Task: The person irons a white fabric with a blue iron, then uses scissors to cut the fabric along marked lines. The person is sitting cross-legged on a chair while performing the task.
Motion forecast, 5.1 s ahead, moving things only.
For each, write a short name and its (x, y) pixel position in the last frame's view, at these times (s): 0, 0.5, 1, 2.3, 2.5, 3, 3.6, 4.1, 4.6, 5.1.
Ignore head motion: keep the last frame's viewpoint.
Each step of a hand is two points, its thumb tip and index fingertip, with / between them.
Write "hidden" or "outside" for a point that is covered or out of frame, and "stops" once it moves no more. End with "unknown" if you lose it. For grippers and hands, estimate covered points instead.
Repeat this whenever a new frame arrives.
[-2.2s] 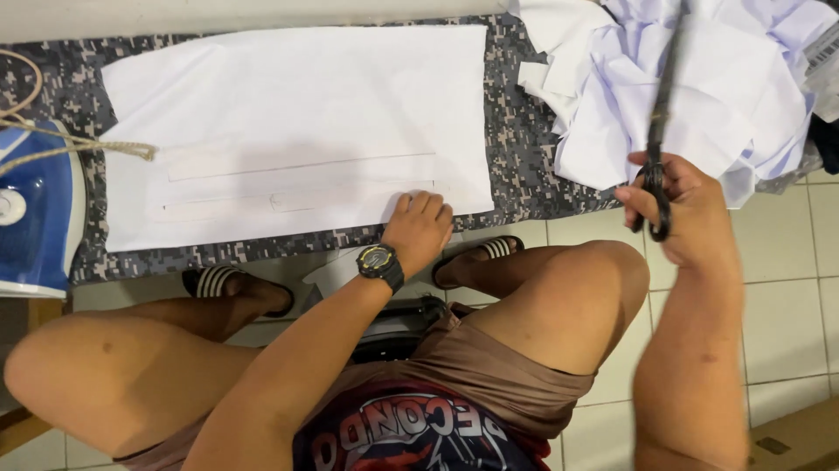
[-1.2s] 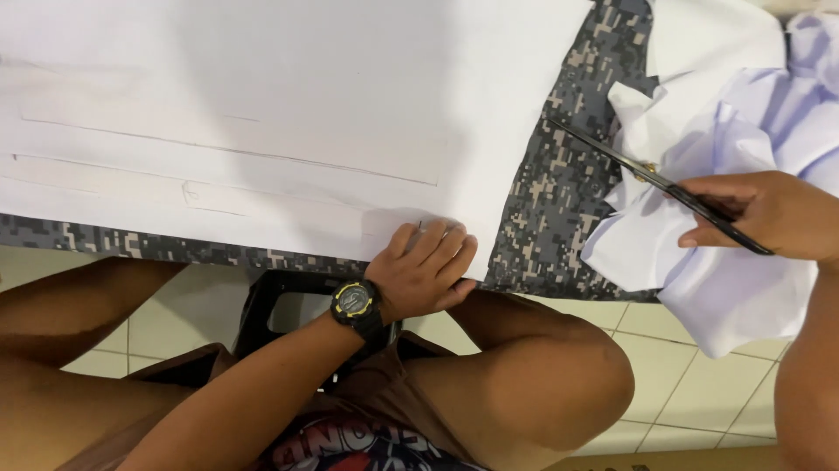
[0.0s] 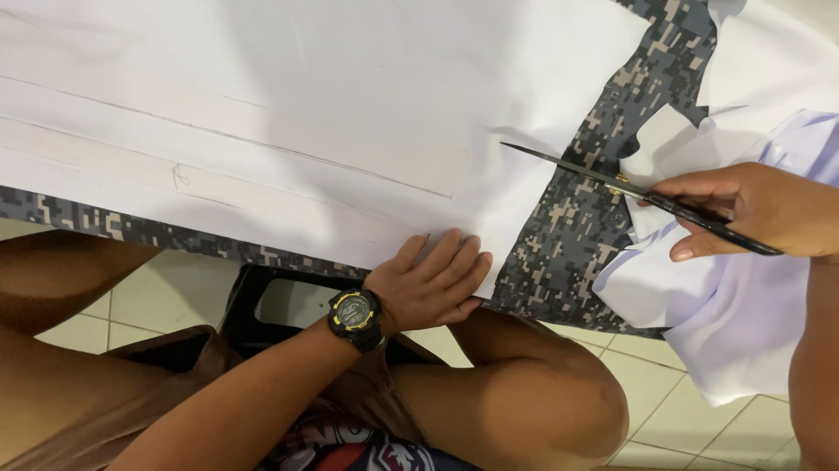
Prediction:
black tailor's scissors: (638, 192) (628, 188) (605, 179) (510, 142) (496, 138) (443, 121) (394, 107) (348, 97) (302, 84) (244, 67)
left hand: (480, 298)/(486, 258) (480, 299)/(486, 259) (479, 299)/(486, 257) (470, 301)/(474, 258) (467, 302)/(473, 258) (464, 303)/(468, 259) (467, 303)/(470, 258) (450, 293)/(458, 260) (449, 293)/(458, 260) (460, 294)/(465, 265)
right hand: (678, 258)/(650, 198) (666, 253)/(636, 191) (643, 238)/(617, 188) (544, 207)/(519, 167) (531, 207)/(505, 163) (480, 188)/(454, 146) (436, 174)/(420, 145) (391, 162)/(375, 130) (346, 154)/(334, 120) (292, 143)/(281, 95)

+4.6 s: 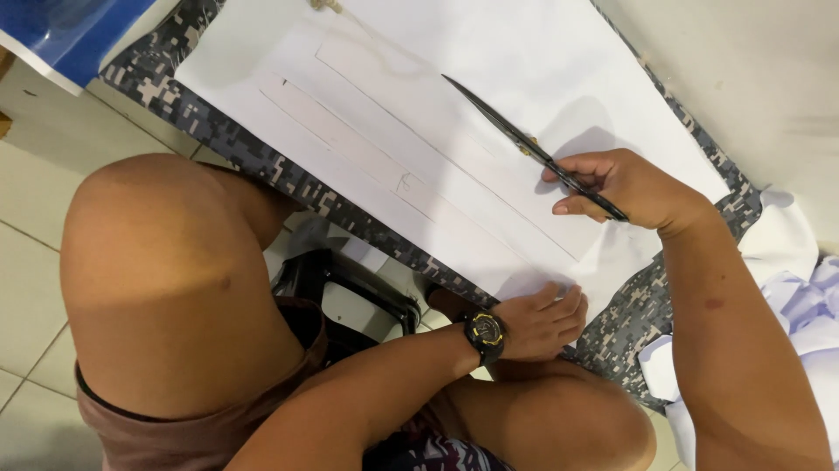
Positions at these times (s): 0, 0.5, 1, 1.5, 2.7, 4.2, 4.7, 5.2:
black tailor's scissors: (536, 150) (513, 127) (489, 110) (464, 94) (441, 65) (391, 17) (408, 8) (679, 215)
right hand: (558, 211)/(541, 181) (533, 192)/(523, 153) (514, 177)/(503, 143) (487, 164)/(475, 137) (461, 138)/(452, 115) (401, 81)/(400, 58) (419, 87)/(420, 61) (633, 279)/(645, 251)

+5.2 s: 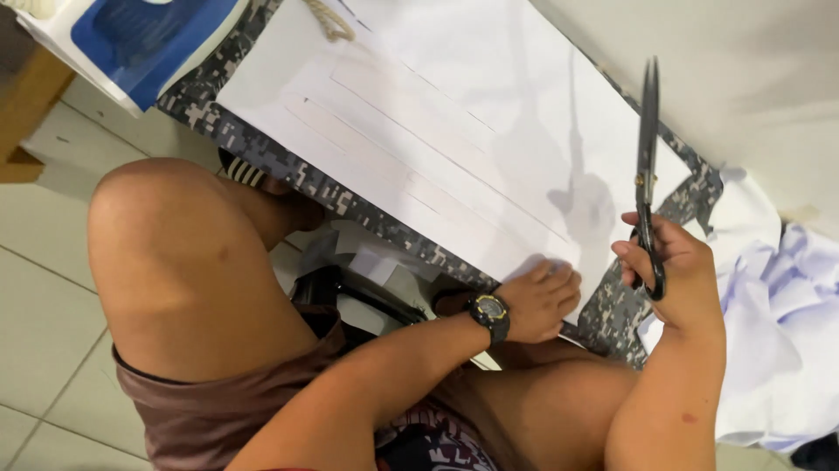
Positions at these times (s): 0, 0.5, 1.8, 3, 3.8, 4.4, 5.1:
black tailor's scissors: (646, 182) (671, 248) (339, 277) (528, 378) (537, 368) (550, 346) (561, 326)
left hand: (564, 322)/(578, 290) (498, 294)/(509, 240) (242, 106)/(211, 79) (444, 239)/(460, 202) (437, 236)/(446, 199) stops
right hand: (616, 241)/(623, 219) (639, 296)/(655, 284) (325, 336)/(340, 318) (496, 403)/(498, 393) (506, 392)/(508, 386) (512, 376)/(518, 368) (522, 350)/(526, 348)

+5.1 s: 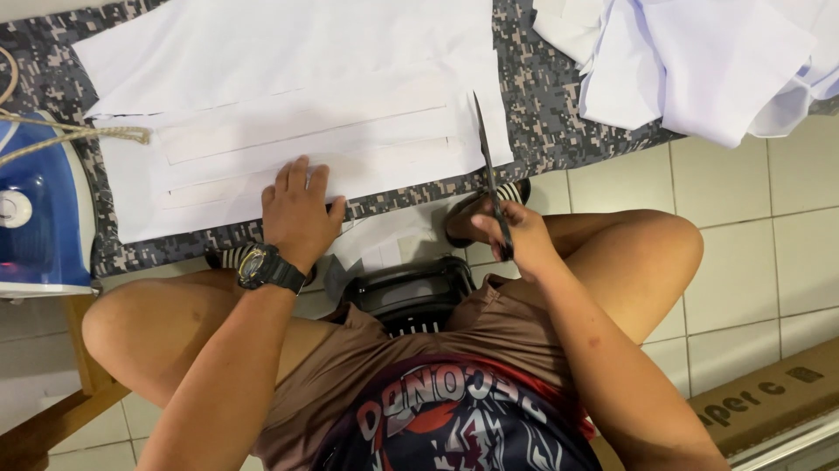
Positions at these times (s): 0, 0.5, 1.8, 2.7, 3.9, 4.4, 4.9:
black tailor's scissors: (492, 177) (487, 157) (480, 122) (487, 128) (506, 119) (594, 86) (583, 89)
small white fabric scrap: hidden hidden (497, 101) (497, 101) (497, 101) (493, 108) (359, 251)
left hand: (340, 199)/(323, 170) (340, 200)/(323, 171) (338, 201)/(323, 170) (350, 143)/(336, 116) (413, 168)/(410, 148) (508, 158)/(506, 154) (355, 250)/(356, 254)
right hand: (475, 222)/(486, 217) (470, 201)/(481, 200) (462, 160)/(476, 167) (474, 166)/(486, 173) (485, 153)/(494, 153) (559, 127)/(567, 131) (555, 137)/(563, 139)

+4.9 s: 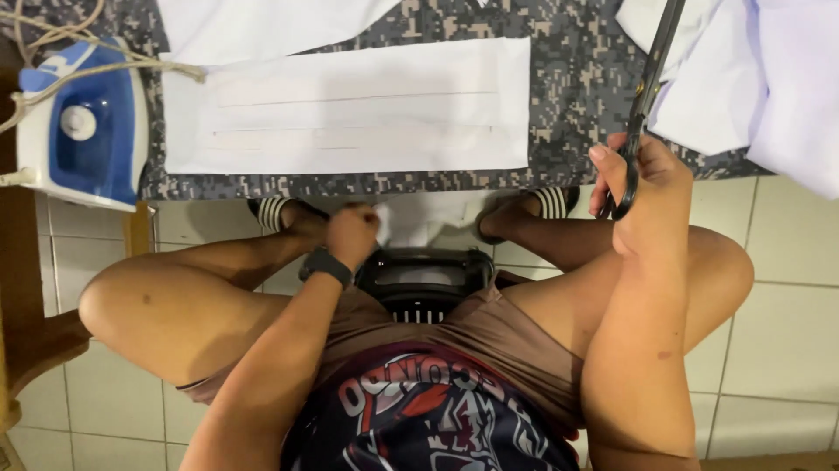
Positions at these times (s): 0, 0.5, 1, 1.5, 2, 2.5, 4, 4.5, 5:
black tailor's scissors: (644, 97) (636, 85) (711, 75) (781, 79) (511, 132) (479, 242) (356, 225) (351, 209) (335, 182)
white fabric with marked lines: (347, 110) (347, 110) (348, 111) (496, 73) (489, 71) (471, 81) (478, 74) stops
left hand: (377, 223)/(377, 227) (466, 193)/(464, 181) (522, 149)/(517, 161) (691, 43)/(707, 20) (354, 190)/(349, 176) (352, 199)/(337, 180) (339, 195)/(334, 196) (339, 197)/(335, 199) (342, 202)/(335, 201)
right hand: (598, 147)/(608, 150) (587, 136)/(600, 138) (644, 125)/(651, 133) (707, 128)/(702, 135) (489, 195)/(504, 183) (458, 282)/(470, 277) (349, 274)/(365, 260) (345, 255)/(360, 245) (329, 228)/(346, 220)

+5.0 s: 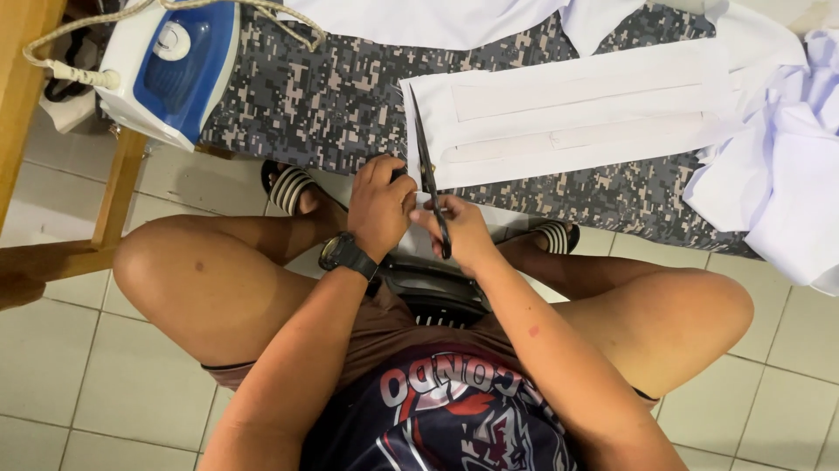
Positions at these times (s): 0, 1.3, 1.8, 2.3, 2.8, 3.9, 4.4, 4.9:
black tailor's scissors: (429, 173) (539, 201) (535, 198) (533, 199) (531, 200) (533, 197) (531, 196) (536, 191)
white fabric with marked lines: (572, 115) (576, 116) (579, 115) (579, 115) (583, 113) (474, 115) stops
left hand: (412, 194)/(408, 192) (444, 192)/(431, 159) (452, 196)/(447, 167) (454, 195)/(448, 162) (456, 193)/(449, 158) (310, 137)/(298, 132) (328, 145)/(310, 150) (346, 149)/(342, 156)
right hand: (414, 215)/(423, 212) (511, 246)/(519, 238) (509, 242)/(517, 236) (507, 241)/(516, 236) (506, 242)/(514, 236) (511, 240)/(518, 234) (509, 237)/(515, 233) (517, 233)/(525, 228)

